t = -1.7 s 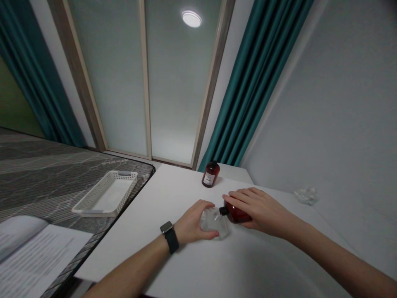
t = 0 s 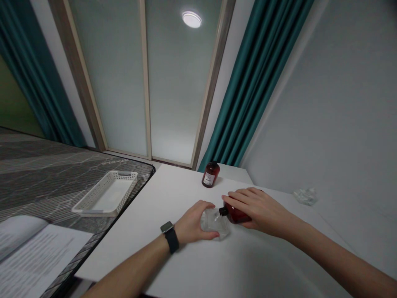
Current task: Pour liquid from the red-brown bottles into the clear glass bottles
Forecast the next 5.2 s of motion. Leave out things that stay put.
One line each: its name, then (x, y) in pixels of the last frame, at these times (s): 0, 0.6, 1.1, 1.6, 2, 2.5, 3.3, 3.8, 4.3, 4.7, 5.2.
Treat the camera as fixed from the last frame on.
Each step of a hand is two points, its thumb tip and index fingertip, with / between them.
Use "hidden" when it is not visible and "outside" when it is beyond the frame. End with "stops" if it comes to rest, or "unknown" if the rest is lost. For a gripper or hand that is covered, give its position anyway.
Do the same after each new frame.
red-brown bottle: (239, 211) (240, 211) (240, 210) (240, 210) (240, 210) (240, 209) (240, 208) (240, 208) (240, 205) (236, 197) (218, 194)
square clear glass bottle: (215, 223) (215, 223) (215, 222) (215, 222) (215, 222) (215, 221) (215, 222) (215, 222) (214, 222) (210, 220) (207, 217)
right hand: (239, 220)/(224, 199) (239, 219)/(223, 200) (239, 220)/(223, 200) (239, 220)/(223, 199) (238, 220)/(222, 200) (240, 218)/(223, 200) (239, 218)/(221, 200) (240, 218)/(221, 200) (237, 213)/(222, 192) (232, 195)/(237, 176) (215, 195)/(221, 180)

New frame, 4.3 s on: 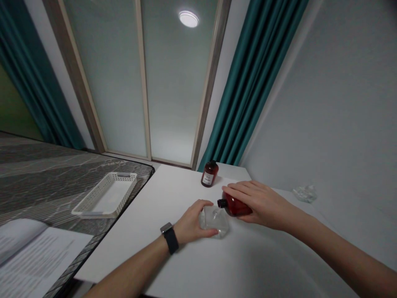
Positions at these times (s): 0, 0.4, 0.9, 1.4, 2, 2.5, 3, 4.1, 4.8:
red-brown bottle: (239, 203) (236, 195) (217, 193) stops
square clear glass bottle: (214, 221) (210, 219) (207, 216) (206, 214) (209, 222) (210, 224) (212, 224) (212, 229) (216, 229)
left hand: (215, 232)/(214, 206) (211, 228)/(210, 204) (204, 226)/(207, 204) (204, 225)/(206, 203) (208, 233)/(211, 211) (209, 235)/(211, 213) (211, 232)/(212, 212) (210, 217)/(208, 213) (211, 244)/(214, 219)
right hand: (237, 212)/(221, 191) (231, 193)/(236, 174) (215, 194)/(220, 179) (218, 197)/(224, 177) (226, 236)/(213, 212) (225, 252)/(213, 229) (231, 227)/(225, 222) (224, 217)/(219, 213) (232, 207)/(227, 202)

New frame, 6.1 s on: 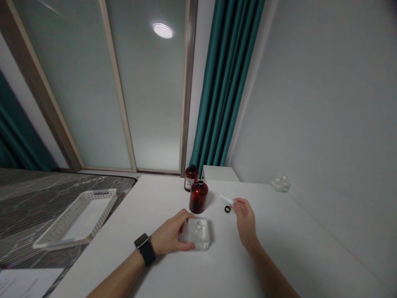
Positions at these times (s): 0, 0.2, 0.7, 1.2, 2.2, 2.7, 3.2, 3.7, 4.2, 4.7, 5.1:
clear pump top with tube: (230, 201) (231, 202) (220, 213) (216, 213) (200, 222) (197, 218) stops
left hand: (192, 249)/(196, 223) (192, 249)/(196, 223) (193, 249)/(196, 224) (193, 249)/(196, 224) (195, 249)/(197, 221) (191, 241)/(194, 216) (191, 227)/(199, 212) (188, 224)/(197, 214) (189, 227)/(198, 214) (189, 235)/(191, 202) (189, 237)/(191, 201)
right hand: (234, 202)/(233, 202) (239, 200)/(232, 201) (224, 208)/(225, 206) (219, 212)/(222, 208) (199, 227)/(194, 219) (200, 226)/(200, 207) (199, 226)/(201, 204) (202, 226)/(202, 204) (200, 225)/(202, 204) (201, 225)/(205, 202) (202, 225)/(207, 200)

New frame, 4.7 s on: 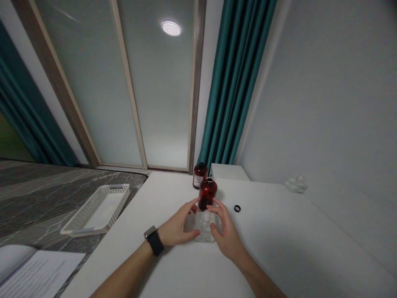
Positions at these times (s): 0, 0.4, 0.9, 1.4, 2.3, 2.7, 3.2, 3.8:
left hand: (198, 232)/(200, 199) (198, 233)/(200, 198) (198, 233)/(201, 199) (197, 233)/(201, 213) (196, 233)/(201, 213) (197, 234)/(201, 213) (199, 234)/(201, 213) (197, 218)/(197, 208)

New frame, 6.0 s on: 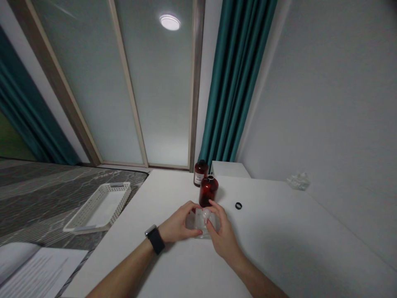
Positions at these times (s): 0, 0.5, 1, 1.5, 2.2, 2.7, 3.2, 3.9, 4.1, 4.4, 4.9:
red-brown bottle: (208, 191) (208, 191) (208, 191) (208, 191) (208, 191) (208, 191) (208, 191) (207, 193) (204, 195) (209, 198) (209, 201)
square clear glass bottle: (205, 223) (206, 222) (216, 216) (241, 187) (231, 184) stops
clear pump top with tube: (206, 214) (207, 215) (217, 210) (241, 181) (231, 179) stops
small black bottle cap: (238, 205) (238, 205) (238, 205) (238, 205) (238, 205) (238, 205) (238, 204) (236, 202) (236, 201) (229, 191) (219, 185)
left hand: (201, 233)/(203, 211) (196, 234)/(199, 213) (202, 229)/(204, 205) (199, 220)/(207, 211) (198, 221)/(207, 211) (199, 222)/(207, 213) (194, 201)/(197, 193) (209, 200)/(205, 183) (207, 202)/(203, 184) (210, 208)/(206, 187) (212, 212)/(209, 190)
right hand: (207, 220)/(209, 201) (208, 231)/(208, 203) (213, 229)/(214, 199) (235, 194)/(237, 182) (230, 190)/(231, 179) (238, 200)/(238, 198) (234, 204)/(233, 205) (232, 203)/(232, 204) (231, 201)/(233, 202) (228, 189)/(231, 193) (219, 188)/(218, 188)

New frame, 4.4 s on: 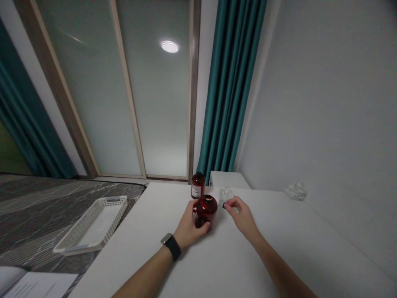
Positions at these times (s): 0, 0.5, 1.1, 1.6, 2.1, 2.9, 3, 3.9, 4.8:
red-brown bottle: (205, 213) (206, 215) (208, 219) (208, 221) (208, 221) (213, 222) (212, 223) (214, 222) (207, 219)
small black bottle cap: (225, 205) (213, 200) (213, 204) (213, 205) (213, 205) (215, 206) (215, 206) (215, 205) (209, 204)
left hand: (207, 223)/(203, 201) (209, 228)/(206, 204) (210, 232)/(208, 207) (211, 233)/(207, 207) (212, 233)/(208, 208) (207, 221)/(211, 207) (207, 222)/(212, 207) (212, 223)/(211, 210) (204, 214)/(205, 204)
right hand: (224, 203)/(228, 206) (215, 201)/(214, 202) (216, 209)/(214, 204) (220, 208)/(215, 206) (219, 208)/(216, 200) (216, 209)/(215, 196) (215, 209)/(216, 194) (216, 208)/(215, 194) (214, 210)/(215, 198)

